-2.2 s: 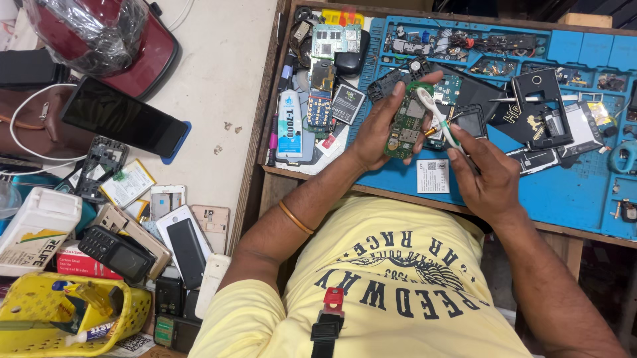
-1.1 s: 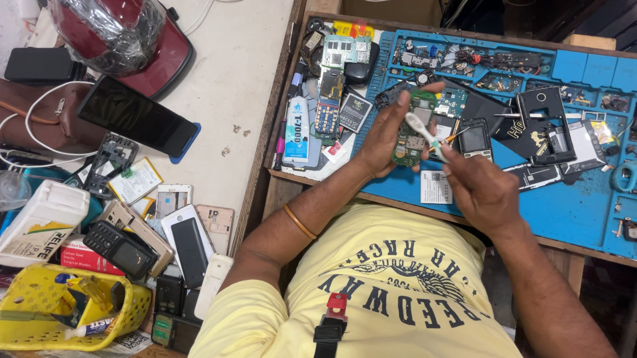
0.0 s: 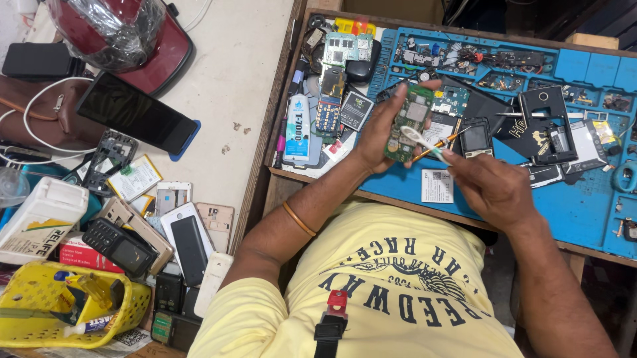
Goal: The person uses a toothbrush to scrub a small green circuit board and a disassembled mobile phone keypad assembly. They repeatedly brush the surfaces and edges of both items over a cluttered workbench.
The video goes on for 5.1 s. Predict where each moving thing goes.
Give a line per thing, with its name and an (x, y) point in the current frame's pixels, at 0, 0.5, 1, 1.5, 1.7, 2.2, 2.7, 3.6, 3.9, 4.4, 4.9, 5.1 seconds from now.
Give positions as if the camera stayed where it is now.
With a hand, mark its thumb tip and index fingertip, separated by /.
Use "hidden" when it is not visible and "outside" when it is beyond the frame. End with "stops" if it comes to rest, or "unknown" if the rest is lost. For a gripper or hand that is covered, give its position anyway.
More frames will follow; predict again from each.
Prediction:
white and green toothbrush: (439, 154) (446, 150) (457, 139) (462, 139) (465, 135) (518, 113) (463, 140) (462, 131) (456, 143) (448, 149) (451, 136) (447, 145)
green phone circuit board with screen and keypad: (410, 124) (409, 125) (421, 131) (435, 130) (443, 135) (462, 137) (438, 131) (424, 93) (429, 97) (409, 85) (429, 105) (419, 93)
left hand: (397, 86)/(437, 80) (396, 87)/(435, 80) (415, 101)/(448, 90) (429, 112)/(452, 95) (441, 125)/(456, 99) (451, 137)/(456, 120) (449, 138)/(457, 115) (407, 93)/(441, 87) (409, 100)/(443, 97) (394, 92)/(425, 77) (416, 114)/(443, 96) (407, 106)/(432, 87)
right hand: (454, 175)/(445, 151) (460, 173)/(455, 148) (465, 161)/(467, 139) (450, 170)/(448, 162) (460, 163)/(457, 164) (512, 143)/(499, 144) (461, 165)/(458, 163) (471, 159)/(473, 136) (471, 159)/(466, 144) (461, 165)/(458, 147) (462, 157)/(463, 137) (456, 162)/(458, 143)

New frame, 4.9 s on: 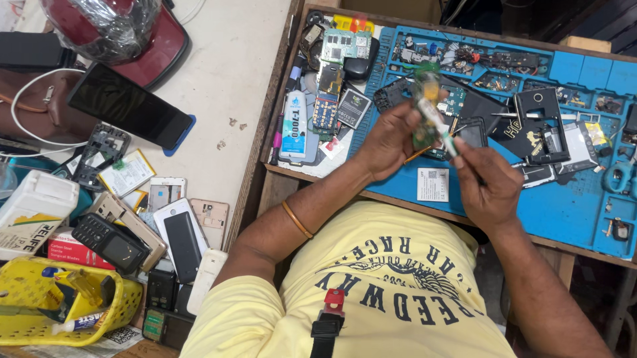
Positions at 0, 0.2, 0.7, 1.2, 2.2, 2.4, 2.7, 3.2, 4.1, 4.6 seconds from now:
white and green toothbrush: (447, 138) (443, 147) (455, 135) (451, 144) (451, 143) (444, 149) (445, 150) (436, 156) (445, 148) (470, 132)
green phone circuit board with screen and keypad: (426, 107) (416, 95) (440, 123) (415, 95) (423, 106) (407, 88) (409, 87) (407, 90) (431, 112) (421, 100)
left hand: (413, 115)/(440, 98) (404, 107)/(429, 89) (426, 134)/(451, 117) (417, 119)/(425, 91) (416, 121)/(430, 107) (400, 100)/(416, 78) (403, 98)/(421, 75) (397, 99)/(419, 84) (423, 130)/(443, 107) (408, 94)/(413, 89)
right hand: (457, 159)/(458, 140) (451, 164)/(454, 145) (462, 156)/(465, 139) (460, 163)/(462, 144) (460, 163)/(462, 142) (454, 167)/(455, 147) (454, 169)/(456, 148) (447, 175)/(445, 155) (454, 169)/(457, 149) (476, 154)/(482, 135)

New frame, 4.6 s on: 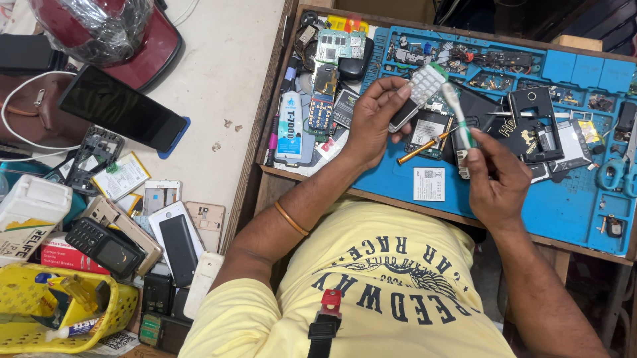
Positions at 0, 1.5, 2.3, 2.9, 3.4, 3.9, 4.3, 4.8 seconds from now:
white and green toothbrush: (464, 128) (464, 125) (441, 141) (446, 141) (444, 144) (439, 150) (430, 154) (439, 150)
green phone circuit board with screen and keypad: (415, 96) (406, 84) (421, 105) (408, 102) (413, 113) (410, 107) (413, 117) (403, 99)
left hand: (403, 90)/(407, 85) (402, 90)/(388, 60) (407, 96)/(410, 79) (396, 87)/(399, 77) (407, 94)/(413, 84) (402, 92)/(409, 83) (410, 93)/(414, 80) (395, 86)/(400, 76)
right hand: (471, 150)/(476, 131) (471, 142)/(474, 127) (455, 157)/(453, 138) (460, 158)/(456, 138) (461, 159)/(458, 140) (456, 163)/(451, 146) (454, 169)/(446, 151) (457, 166)/(449, 145)

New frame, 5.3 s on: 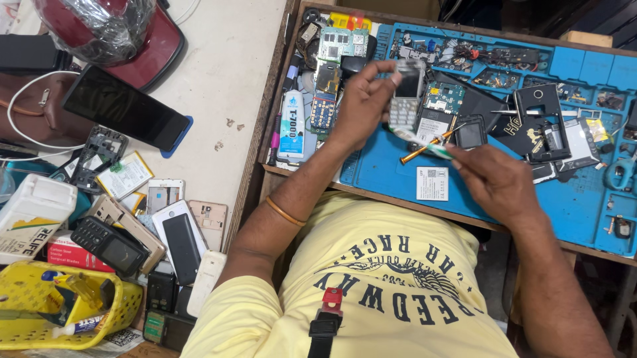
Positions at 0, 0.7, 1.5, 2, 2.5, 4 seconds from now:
white and green toothbrush: (438, 150) (480, 109) (477, 111) (465, 112) (415, 133) (522, 125)
green phone circuit board with screen and keypad: (406, 96) (420, 94) (451, 152) (403, 83) (368, 71) (393, 83)
orange screwdriver: (420, 151) (420, 151) (420, 151) (420, 151) (436, 144) (507, 134)
left hand: (397, 79)/(403, 69) (412, 84)/(412, 65) (448, 155)/(463, 121) (397, 87)/(398, 72) (360, 68)/(364, 61) (391, 84)/(390, 72)
right hand: (455, 165)/(449, 148) (493, 140)/(491, 120) (473, 149)/(473, 151) (459, 150)/(456, 146) (408, 175)/(416, 151) (530, 148)/(525, 142)

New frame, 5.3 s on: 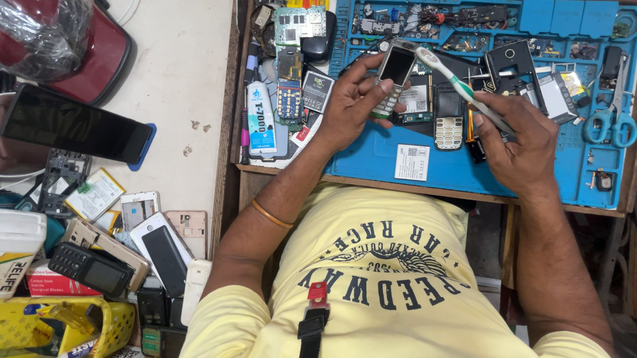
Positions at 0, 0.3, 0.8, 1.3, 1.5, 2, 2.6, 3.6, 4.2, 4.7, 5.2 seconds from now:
white and green toothbrush: (462, 89) (458, 89) (457, 89) (451, 92) (454, 92) (450, 90) (443, 96) (406, 121) (408, 117) (436, 91) (437, 96)
green phone circuit board with screen and keypad: (392, 81) (395, 83) (396, 90) (398, 100) (393, 98) (387, 93) (381, 83) (373, 80) (377, 82) (374, 79) (378, 74)
left hand: (386, 86)/(389, 56) (389, 89)/(394, 57) (391, 92)/(398, 66) (394, 96)/(406, 74) (391, 94)/(402, 74) (380, 83)/(393, 70) (364, 66)/(386, 55) (356, 66)/(379, 56) (360, 67)/(383, 60) (357, 63)/(380, 52) (376, 80)/(372, 40)
right hand: (478, 114)/(481, 97) (476, 116)/(477, 96) (476, 114)/(474, 92) (466, 116)/(468, 97) (470, 114)/(471, 95) (463, 115)/(466, 97) (455, 123)/(457, 106) (425, 145)/(420, 123) (426, 143)/(421, 120) (448, 124)/(449, 99) (447, 124)/(451, 105)

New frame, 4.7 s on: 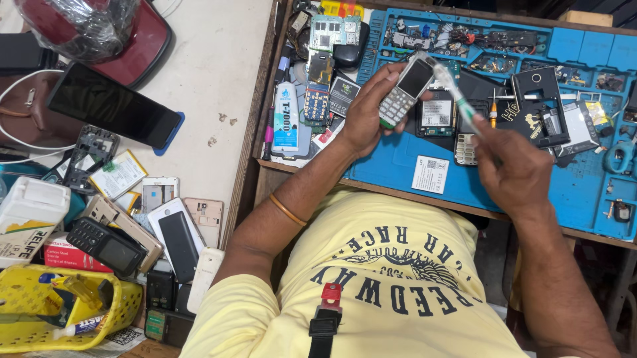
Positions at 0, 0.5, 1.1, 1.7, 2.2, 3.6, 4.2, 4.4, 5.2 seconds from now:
white and green toothbrush: (466, 108) (467, 113) (475, 114) (467, 128) (470, 131) (482, 130) (461, 136) (477, 132) (477, 125)
green phone circuit board with screen and keypad: (406, 92) (412, 87) (414, 86) (430, 98) (426, 112) (432, 125) (441, 132) (437, 115) (433, 98)
left hand: (392, 75)/(414, 67) (409, 93)/(408, 55) (405, 93)/(414, 63) (413, 106)/(418, 85) (412, 107)/(413, 78) (420, 123)/(423, 101) (425, 131)/(436, 106) (421, 123)/(426, 96) (420, 118)/(419, 82)
right hand: (474, 142)/(478, 117) (474, 141)/(481, 123) (489, 137)/(491, 123) (482, 147)/(481, 138) (490, 149)/(486, 134) (509, 159)/(502, 144) (490, 154)/(483, 144) (504, 157)/(496, 142) (501, 142)/(495, 134)

